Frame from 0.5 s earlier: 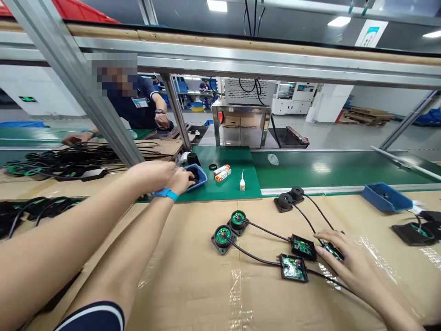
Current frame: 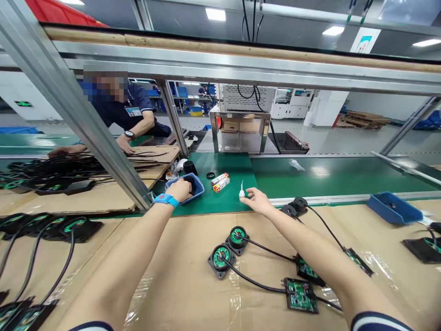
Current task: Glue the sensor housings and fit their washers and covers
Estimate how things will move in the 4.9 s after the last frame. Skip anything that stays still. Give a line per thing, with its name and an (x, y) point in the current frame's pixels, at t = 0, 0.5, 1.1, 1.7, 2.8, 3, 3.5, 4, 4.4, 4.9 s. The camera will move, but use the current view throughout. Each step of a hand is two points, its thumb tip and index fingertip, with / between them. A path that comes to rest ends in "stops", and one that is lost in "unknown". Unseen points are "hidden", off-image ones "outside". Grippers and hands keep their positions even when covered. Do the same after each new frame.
white glue bottle with long nozzle: (242, 194) (257, 197) (278, 255) (296, 243) (282, 277) (279, 280) stops
black sensor housing with cable and circuit box: (221, 259) (221, 259) (221, 259) (235, 274) (231, 320) (231, 322) (232, 321) stops
black slotted disc cover: hidden hidden (211, 315) (201, 316) stops
left hand: (194, 193)/(191, 187) (195, 192)/(192, 186) (211, 329)/(215, 319) (242, 285)/(236, 266) (237, 320)/(242, 279) stops
right hand: (241, 197)/(244, 193) (247, 198)/(250, 201) (272, 246)/(269, 255) (290, 240)/(289, 240) (270, 266)/(274, 278) (264, 271)/(272, 283) (260, 274)/(271, 286) (259, 279)/(272, 286) (262, 275)/(272, 286) (260, 278)/(272, 286)

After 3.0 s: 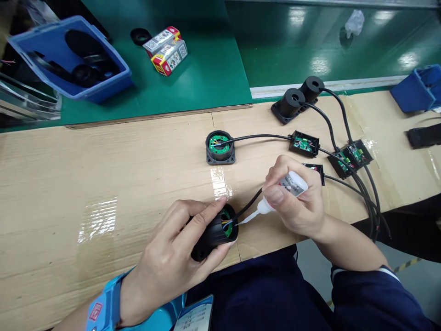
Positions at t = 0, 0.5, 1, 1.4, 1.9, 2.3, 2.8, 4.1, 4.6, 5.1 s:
white glue bottle with long nozzle: (283, 192) (280, 194) (281, 195) (281, 196) (282, 194) (285, 200) (311, 195) (269, 183) (268, 186) (286, 165)
black sensor housing with cable and circuit box: (216, 231) (217, 230) (217, 229) (216, 229) (215, 229) (214, 230) (215, 223) (232, 223) (232, 224) (235, 221)
left hand: (225, 230)/(229, 198) (224, 231)/(231, 197) (224, 229)/(231, 196) (223, 230)/(227, 196) (223, 230)/(227, 196) (228, 236)/(228, 198) (233, 236)/(235, 196) (237, 241)/(238, 199) (237, 242)/(237, 199) (240, 241)/(243, 204)
right hand: (265, 191)/(274, 199) (257, 193)/(272, 202) (255, 200)/(274, 203) (261, 196)/(275, 203) (256, 199)/(274, 202) (259, 215)/(274, 206) (300, 200)/(286, 192) (255, 193)/(271, 190) (252, 202)/(269, 196) (283, 146)/(283, 170)

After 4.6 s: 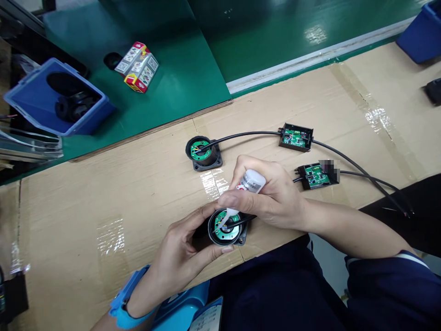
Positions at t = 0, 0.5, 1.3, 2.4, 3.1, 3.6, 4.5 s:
white glue bottle with long nozzle: (245, 188) (263, 160) (261, 130) (258, 149) (246, 142) (244, 145) (246, 93)
black sensor housing with cable and circuit box: (203, 153) (203, 153) (193, 184) (198, 195) (221, 186) (223, 187) (222, 180)
left hand: (231, 246)/(226, 202) (234, 244)/(232, 207) (203, 188)/(192, 163) (214, 199)/(205, 174) (226, 199)/(220, 168) (228, 199)/(222, 169) (163, 226)/(162, 218)
right hand: (212, 213)/(243, 200) (243, 144)/(260, 166) (252, 100)/(262, 136) (231, 148)/(251, 161) (221, 135)/(247, 150) (214, 145)/(243, 156) (231, 83)/(235, 85)

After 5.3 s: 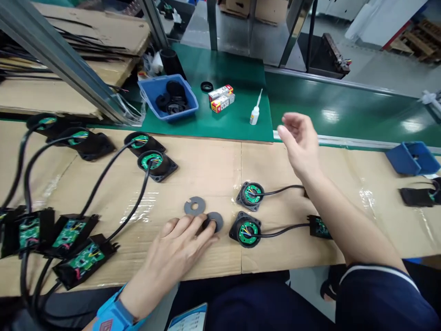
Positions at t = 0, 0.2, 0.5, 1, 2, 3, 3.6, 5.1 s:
black slotted disc cover: (214, 222) (213, 225) (209, 229) (239, 235) (222, 236) (254, 229) (249, 231) (246, 232)
black slotted disc cover: (195, 206) (195, 206) (195, 206) (195, 206) (195, 206) (195, 206) (195, 206) (217, 186)
left hand: (201, 232)/(212, 224) (205, 241)/(213, 226) (221, 241)/(213, 235) (250, 246)/(240, 243) (223, 250)/(228, 238) (260, 243)/(259, 220) (253, 252)/(257, 221) (223, 186)/(222, 179)
right hand: (277, 133)/(284, 121) (294, 231)/(296, 221) (275, 237)/(272, 228) (274, 229)/(276, 229) (273, 227)/(276, 228) (265, 253)/(268, 245) (254, 255)/(257, 249) (253, 251)/(257, 247)

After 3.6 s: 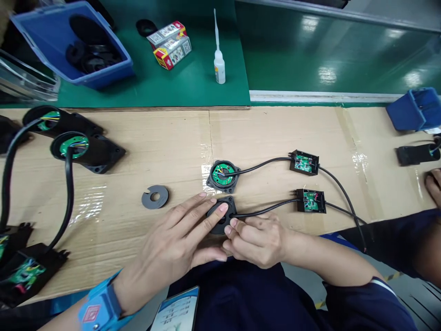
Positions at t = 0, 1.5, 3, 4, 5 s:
black sensor housing with cable and circuit box: (221, 217) (218, 218) (219, 220) (218, 225) (217, 224)
black slotted disc cover: (155, 197) (174, 170) (170, 196) (217, 169) (218, 178)
left hand: (225, 241)/(227, 208) (177, 170)/(178, 161) (171, 203)/(183, 182) (227, 179)/(226, 161) (208, 187)/(230, 180)

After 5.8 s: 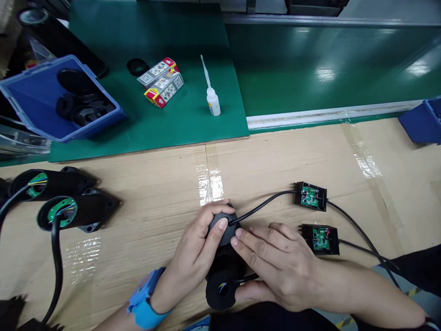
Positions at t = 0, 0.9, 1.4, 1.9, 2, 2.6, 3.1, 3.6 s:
black slotted disc cover: (223, 228) (220, 230) (221, 232) (226, 237) (225, 236) (224, 235) (218, 231) (216, 232)
left hand: (224, 223)/(234, 211) (220, 214)/(224, 194) (209, 228)/(228, 228) (229, 261)/(235, 231) (231, 261)/(234, 232) (231, 261)/(229, 237) (229, 258)/(224, 238) (219, 238)/(219, 210)
right hand: (238, 296)/(235, 242) (219, 298)/(226, 244) (246, 268)/(227, 244) (247, 267)/(228, 243) (247, 267)/(229, 244) (242, 274)/(235, 234) (241, 254)/(231, 230) (240, 249)/(231, 234)

